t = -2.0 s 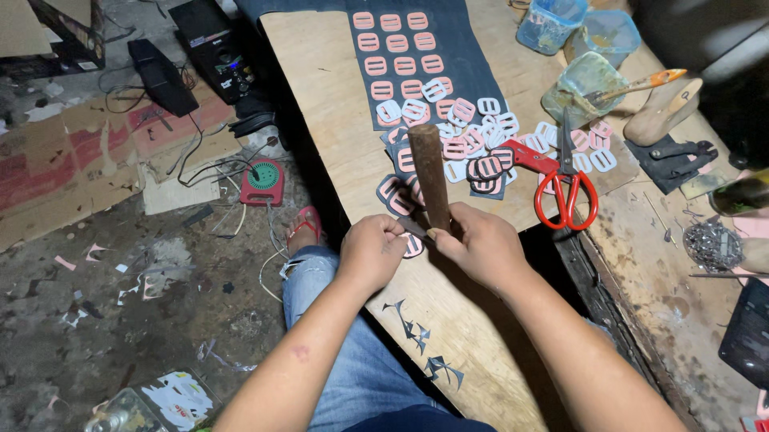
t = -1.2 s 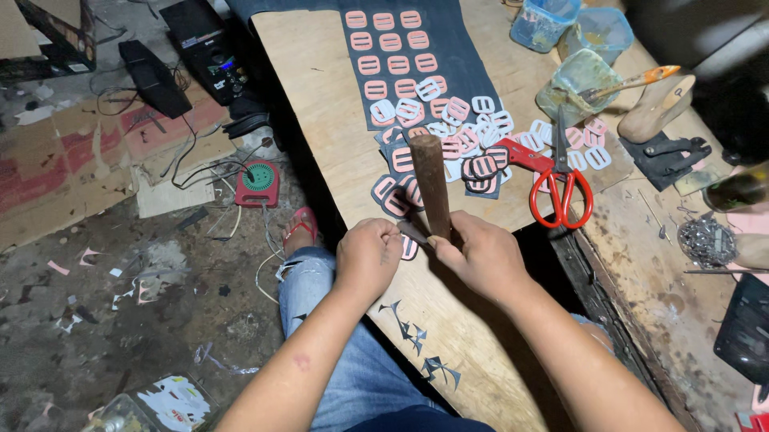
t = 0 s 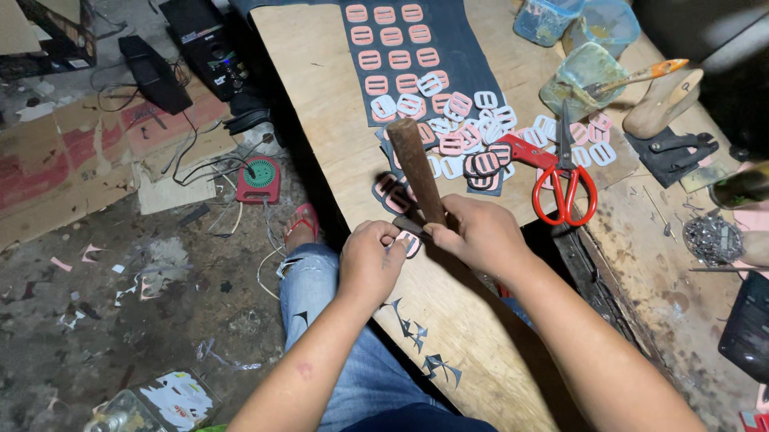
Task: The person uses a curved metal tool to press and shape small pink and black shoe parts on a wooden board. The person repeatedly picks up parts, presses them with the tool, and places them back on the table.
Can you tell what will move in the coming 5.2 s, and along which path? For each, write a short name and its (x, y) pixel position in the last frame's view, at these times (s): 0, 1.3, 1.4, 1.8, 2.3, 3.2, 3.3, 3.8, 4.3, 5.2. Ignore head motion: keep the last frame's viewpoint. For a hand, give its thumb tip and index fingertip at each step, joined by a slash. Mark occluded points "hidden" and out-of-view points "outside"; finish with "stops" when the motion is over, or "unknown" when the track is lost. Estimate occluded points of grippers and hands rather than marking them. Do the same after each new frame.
wooden-handled hammer with curved metal head: (422, 187) (495, 275) (491, 291) (489, 289) (480, 288) (487, 280) (487, 280) (487, 280) (487, 280) (496, 290)
pink buckle piece with black backing: (408, 244) (407, 247) (404, 252) (429, 292) (442, 318) (440, 326) (443, 328) (450, 341) (445, 343) (455, 335)
left hand: (402, 242)/(395, 239) (404, 253)/(396, 238) (404, 257)/(403, 243) (429, 293)/(430, 272) (445, 322)/(443, 281) (445, 328)/(442, 300) (452, 330)/(450, 307) (449, 336)/(457, 325) (446, 341)/(453, 327) (437, 350)/(442, 343)
right hand: (428, 232)/(442, 217) (477, 310)/(478, 296) (473, 328)/(480, 316) (462, 326)/(494, 326) (468, 318)/(487, 315) (462, 328)/(481, 311) (462, 328)/(478, 314) (476, 333)/(480, 312) (469, 331)/(474, 319) (486, 331)/(470, 312)

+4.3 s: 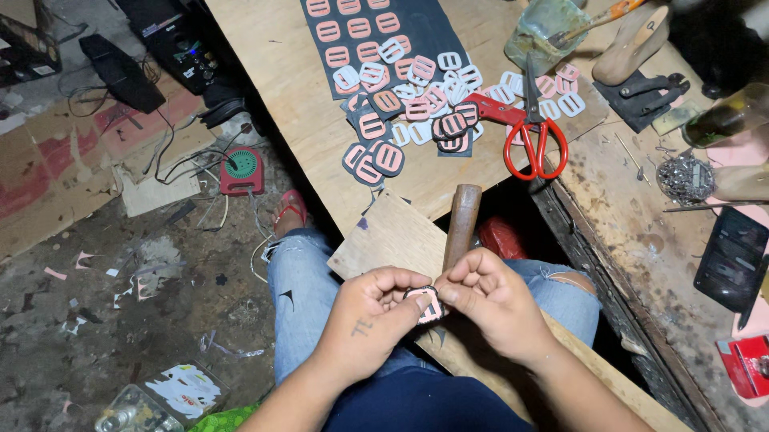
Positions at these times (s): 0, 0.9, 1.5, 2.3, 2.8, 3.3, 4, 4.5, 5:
wooden-handled hammer with curved metal head: (459, 240) (470, 247) (615, 384) (553, 359) (575, 337) (545, 346) (531, 325) (484, 295) (483, 334)
pink buckle piece with black backing: (425, 304) (429, 292) (518, 314) (499, 324) (493, 326) (493, 332) (463, 333) (418, 314) (445, 315)
left hand: (424, 300)/(431, 287) (414, 308)/(418, 301) (517, 313)/(524, 302) (497, 346)/(491, 335) (490, 348)/(485, 338) (481, 352)/(488, 342) (469, 357)/(462, 333) (429, 330)/(417, 318) (442, 335)/(448, 326)
right hand: (449, 290)/(453, 278) (466, 290)/(449, 273) (596, 394)/(612, 364) (539, 375)/(555, 338) (563, 352)/(584, 320) (534, 372)/(541, 337) (518, 346)/(525, 324) (471, 309)/(480, 275) (486, 359)/(493, 323)

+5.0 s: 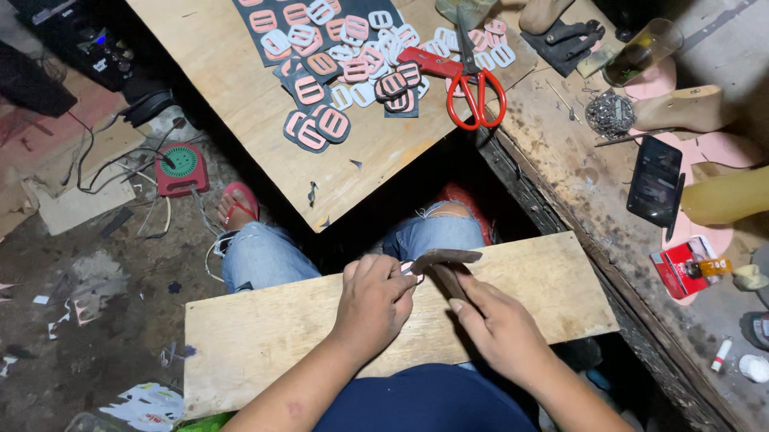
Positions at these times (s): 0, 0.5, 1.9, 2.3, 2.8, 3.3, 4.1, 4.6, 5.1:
wooden-handled hammer with curved metal head: (449, 280) (479, 268) (475, 256) (489, 271) (478, 271) (496, 280) (459, 282) (508, 267) (489, 277)
pink buckle piece with black backing: (411, 271) (415, 279) (430, 275) (430, 275) (432, 276) (431, 273) (430, 277) (425, 261) (403, 264)
left hand: (411, 291)/(416, 281) (409, 298)/(418, 289) (435, 290)/(429, 279) (425, 291)/(424, 283) (437, 303)/(427, 285) (432, 291)/(429, 277) (429, 295)/(428, 286) (428, 275)/(424, 261) (409, 263)/(412, 262)
right hand: (456, 305)/(458, 271) (479, 293)/(478, 271) (477, 285)/(478, 241) (482, 284)/(475, 243) (477, 296)/(472, 251) (488, 272)/(475, 244) (466, 309)/(460, 267) (495, 277)/(495, 253) (486, 274)/(468, 256)

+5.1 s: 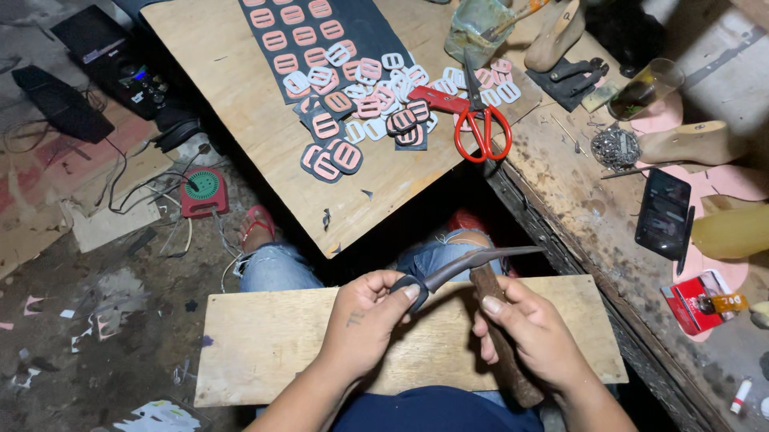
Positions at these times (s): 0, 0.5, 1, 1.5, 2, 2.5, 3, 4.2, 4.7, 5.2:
wooden-handled hammer with curved metal head: (495, 306) (494, 307) (479, 299) (478, 284) (459, 293) (439, 336) (443, 328) (430, 308) stops
pink buckle piece with black backing: (410, 292) (413, 278) (388, 274) (379, 260) (385, 259) (394, 300) (388, 298) (416, 154) (395, 113) (395, 113)
left hand: (415, 290)/(418, 290) (415, 282)/(411, 269) (393, 274)/(390, 262) (384, 262)/(368, 255) (383, 281)/(381, 269) (395, 302)/(394, 290) (389, 297)/(387, 287) (387, 283)/(391, 276) (387, 286)/(391, 280) (384, 288)/(390, 280)
right hand: (492, 303)/(475, 284) (496, 297)/(481, 281) (483, 291)/(471, 274) (488, 278)/(475, 266) (480, 323)/(471, 281) (441, 361)/(438, 322) (430, 324)/(429, 313) (423, 158)/(423, 157) (401, 149)/(431, 122) (347, 176)/(365, 144)

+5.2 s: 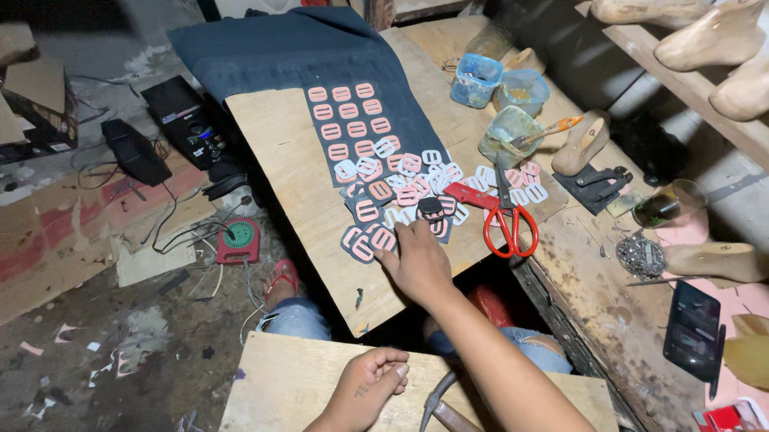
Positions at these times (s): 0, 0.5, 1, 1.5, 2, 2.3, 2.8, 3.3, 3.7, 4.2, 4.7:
wooden-handled hammer with curved metal head: (454, 418) (454, 418) (467, 429) outside (532, 431) (564, 346) (540, 357) (540, 351) (544, 343) (531, 341) (539, 343)
pink buckle piece with black backing: (382, 241) (401, 263) (417, 345) (456, 370) (473, 370) (478, 373) stops
left hand: (402, 369)/(408, 360) (400, 362)/(404, 353) (413, 350)/(417, 339) (453, 371)/(449, 366) (474, 365)/(476, 361) (478, 368)/(482, 364) (478, 368)/(474, 357) (470, 369)/(464, 363) (471, 363)/(470, 359) (472, 367)/(459, 364) (473, 366)/(464, 359)
right hand: (379, 255)/(399, 227) (397, 274)/(404, 263) (451, 425)/(465, 397) outside outside/(491, 413) (532, 380)/(550, 375) (510, 397)/(529, 385) (511, 397)/(528, 387) (513, 391)/(526, 379) (510, 390)/(528, 382) (514, 394)/(530, 387)

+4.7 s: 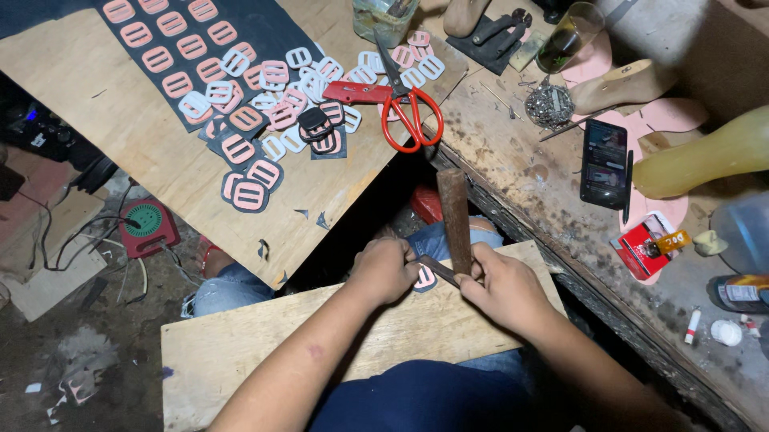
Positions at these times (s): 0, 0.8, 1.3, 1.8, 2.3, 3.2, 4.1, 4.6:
wooden-handled hammer with curved metal head: (457, 230) (458, 223) (463, 225) (461, 229) (496, 216) (450, 218) (461, 219) (460, 221)
right hand: (458, 280)/(472, 269) (452, 274)/(460, 263) (453, 275)/(459, 262) (455, 280)/(462, 270) (457, 255)/(466, 242) (445, 267)/(455, 254) (450, 270)/(460, 261) (451, 272)/(458, 260)

